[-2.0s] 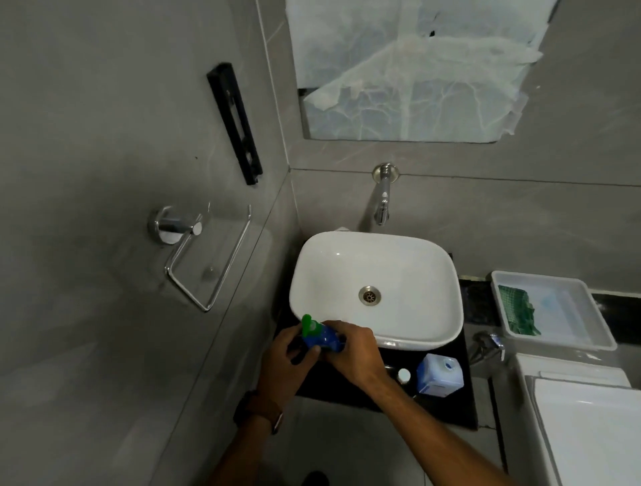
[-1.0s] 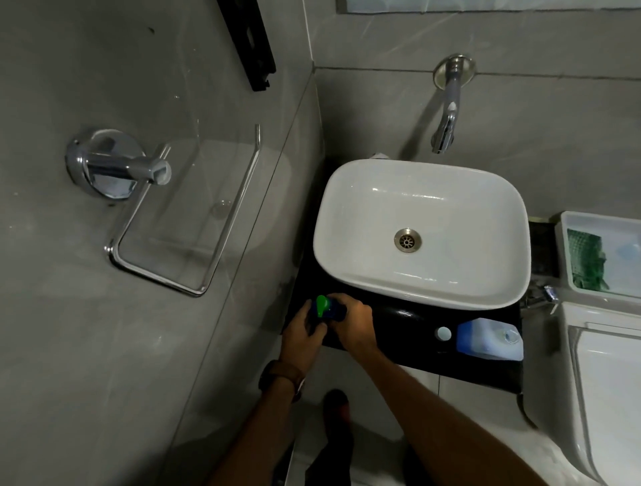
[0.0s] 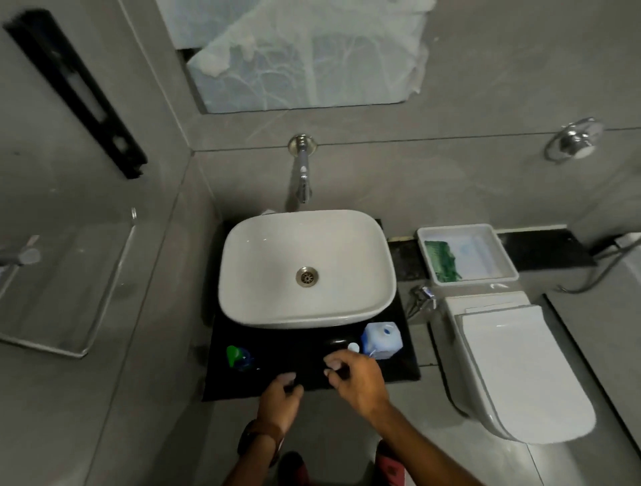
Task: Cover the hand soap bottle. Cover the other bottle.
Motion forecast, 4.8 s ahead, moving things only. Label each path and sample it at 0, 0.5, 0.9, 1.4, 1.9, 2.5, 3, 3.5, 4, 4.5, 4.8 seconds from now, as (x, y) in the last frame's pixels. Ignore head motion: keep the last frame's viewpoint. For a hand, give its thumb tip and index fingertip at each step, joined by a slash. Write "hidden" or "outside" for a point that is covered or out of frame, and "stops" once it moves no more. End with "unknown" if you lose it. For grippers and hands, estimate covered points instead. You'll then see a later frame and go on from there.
square translucent bottle of blue liquid: (381, 341) (381, 341) (383, 340) (389, 340) (385, 309) (367, 298) (363, 298) (365, 297) (360, 296) (371, 309) (387, 332)
small white bottle cap: (354, 348) (354, 348) (355, 350) (356, 340) (372, 287) (366, 264) (362, 260) (362, 261) (362, 262) (368, 282) (380, 317)
left hand: (300, 390)/(296, 378) (348, 356)/(346, 345) (362, 359)/(359, 345) (367, 346)/(363, 336) (386, 297)/(379, 279) (389, 274)/(367, 252) (367, 270)/(358, 240) (371, 272)/(359, 236) (376, 274)/(356, 239) (378, 294)/(362, 272) (386, 335)/(375, 317)
right hand: (330, 374)/(325, 363) (405, 361)/(412, 339) (389, 359)/(393, 318) (390, 354)/(395, 323) (381, 324)/(390, 284) (364, 310)/(378, 261) (358, 308)/(375, 263) (357, 308)/(375, 263) (359, 299)/(372, 265) (369, 323)/(380, 280) (386, 351)/(390, 309)

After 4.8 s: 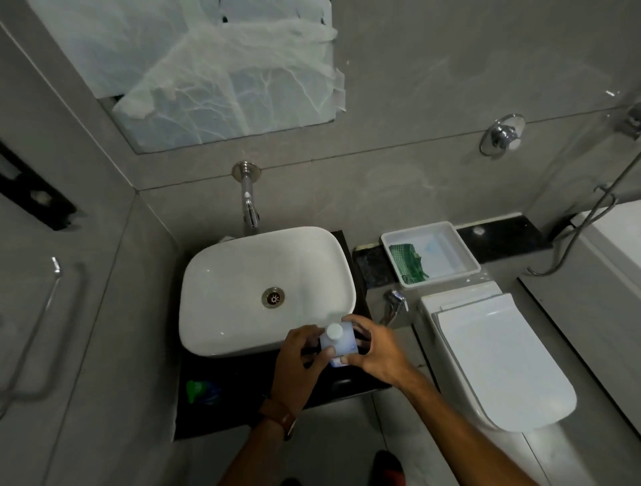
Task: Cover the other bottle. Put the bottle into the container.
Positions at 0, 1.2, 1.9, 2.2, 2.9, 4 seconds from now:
square translucent bottle of blue liquid: (340, 345) (353, 362) (390, 328) (425, 278) (438, 248) (435, 244)
small white bottle cap: (335, 331) (354, 346) (394, 306) (434, 253) (447, 227) (447, 225)
left hand: (334, 349)/(323, 332) (348, 398)/(337, 358) (393, 358)/(388, 315) (440, 287)/(434, 266) (447, 233)/(450, 228) (397, 258)/(390, 258)
right hand: (341, 364)/(343, 321) (367, 382)/(359, 356) (396, 346)/(395, 317) (439, 271)/(438, 264) (456, 244)/(452, 243) (397, 269)/(401, 256)

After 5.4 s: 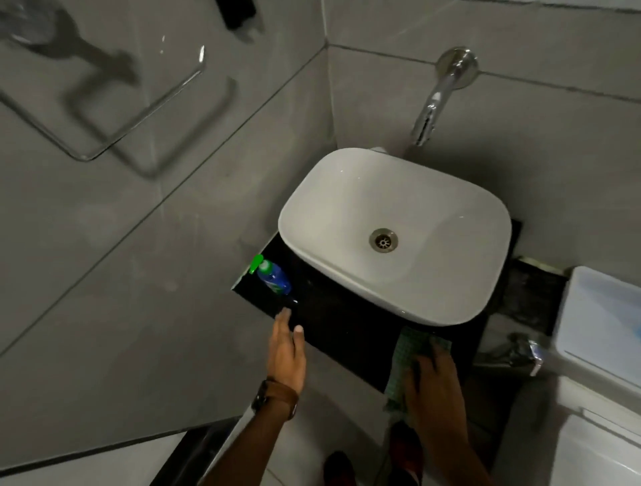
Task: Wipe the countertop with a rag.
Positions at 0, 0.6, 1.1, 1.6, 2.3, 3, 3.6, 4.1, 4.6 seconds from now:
green checked rag: (411, 363) (370, 334) (314, 296) (436, 346) (339, 327) (330, 332) (338, 339) (455, 335) (354, 349)
left hand: (299, 327)/(288, 309) (284, 308)/(263, 291) stops
right hand: (412, 379)/(420, 365) (345, 346)/(360, 316) (295, 307)/(307, 278) (414, 361)/(427, 332) (319, 343)/(327, 311) (316, 354)/(316, 320) (324, 361)/(324, 327) (434, 333)/(453, 322) (330, 363)/(342, 332)

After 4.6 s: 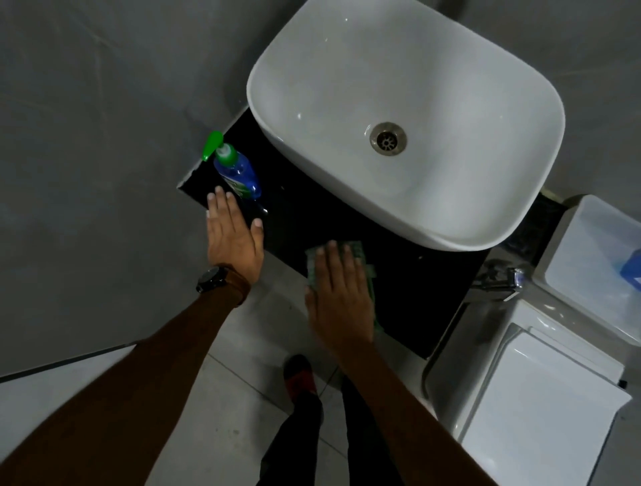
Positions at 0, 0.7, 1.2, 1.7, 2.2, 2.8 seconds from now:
green checked rag: (339, 271) (320, 260) (448, 293) (572, 289) (635, 247) (601, 247)
left hand: (253, 219)/(227, 197) (252, 220)/(225, 198) (338, 275)/(307, 252) (546, 304)/(520, 270) (615, 262)/(609, 229) (607, 251)/(598, 225)
right hand: (310, 286)/(326, 251) (300, 285)/(307, 247) (435, 320)/(434, 286) (572, 303)/(599, 274) (626, 259)/outside (584, 258)/(578, 258)

